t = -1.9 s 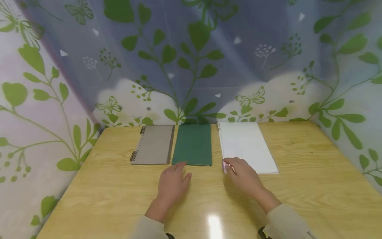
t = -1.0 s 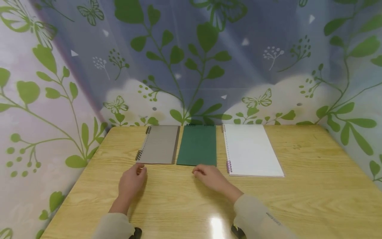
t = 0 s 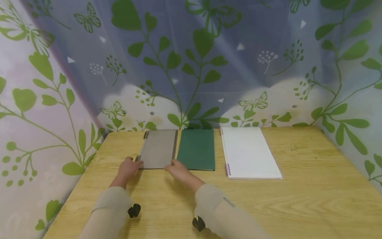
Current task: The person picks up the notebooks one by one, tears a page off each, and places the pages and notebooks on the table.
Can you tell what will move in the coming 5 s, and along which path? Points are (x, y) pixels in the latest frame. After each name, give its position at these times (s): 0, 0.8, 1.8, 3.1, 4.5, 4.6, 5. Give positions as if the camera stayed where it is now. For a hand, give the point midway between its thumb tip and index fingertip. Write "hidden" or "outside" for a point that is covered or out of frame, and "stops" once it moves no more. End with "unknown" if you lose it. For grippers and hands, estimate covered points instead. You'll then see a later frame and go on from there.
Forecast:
grey-brown spiral notebook: (158, 149) (156, 146) (151, 181) (150, 194) (132, 195) stops
left hand: (139, 158) (143, 156) (138, 189) (155, 184) (95, 188) (95, 191) (96, 192)
right hand: (170, 161) (174, 160) (170, 180) (165, 187) (165, 200) stops

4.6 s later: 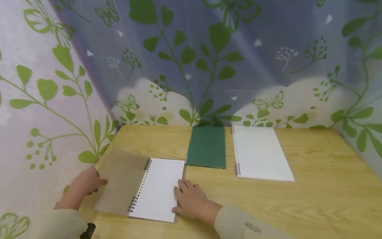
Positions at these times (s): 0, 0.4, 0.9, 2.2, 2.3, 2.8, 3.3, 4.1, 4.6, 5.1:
white lined notebook page: hidden hidden hidden (159, 189) (157, 189) (136, 178) (126, 180) (123, 188) stops
right hand: (174, 195) (174, 195) (176, 190) (185, 174) (185, 174) (179, 168) (162, 170) (162, 173) unknown

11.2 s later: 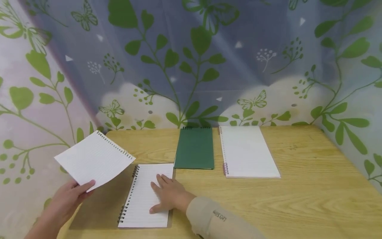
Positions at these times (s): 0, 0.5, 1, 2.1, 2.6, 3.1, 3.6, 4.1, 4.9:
white lined notebook page: (95, 160) (138, 141) (147, 143) (149, 144) stops
left hand: (101, 177) (144, 149) (151, 148) (113, 174) unknown

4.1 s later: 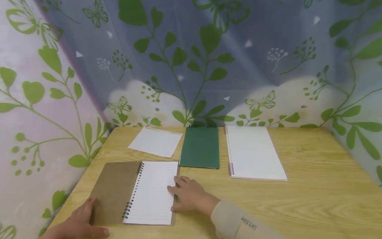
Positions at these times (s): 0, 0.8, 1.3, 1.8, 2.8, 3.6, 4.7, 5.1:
grey-brown spiral notebook: (135, 191) (134, 192) (134, 191) (134, 192) (155, 188) stops
left hand: (107, 206) (106, 205) (96, 193) (94, 178) (166, 181) (164, 190) (190, 144) (190, 148)

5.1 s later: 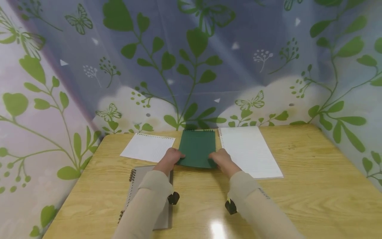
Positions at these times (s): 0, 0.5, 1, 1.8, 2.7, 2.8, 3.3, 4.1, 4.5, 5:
green spiral notebook: (197, 149) (198, 152) (199, 174) (200, 196) (203, 194) (203, 192) (202, 187) (201, 179) stops
left hand: (184, 152) (182, 155) (182, 183) (182, 205) (177, 185) (178, 181) (182, 161) (184, 147) (187, 149) (188, 151)
right hand: (213, 153) (216, 154) (217, 172) (220, 196) (224, 181) (224, 178) (219, 191) (218, 214) stops

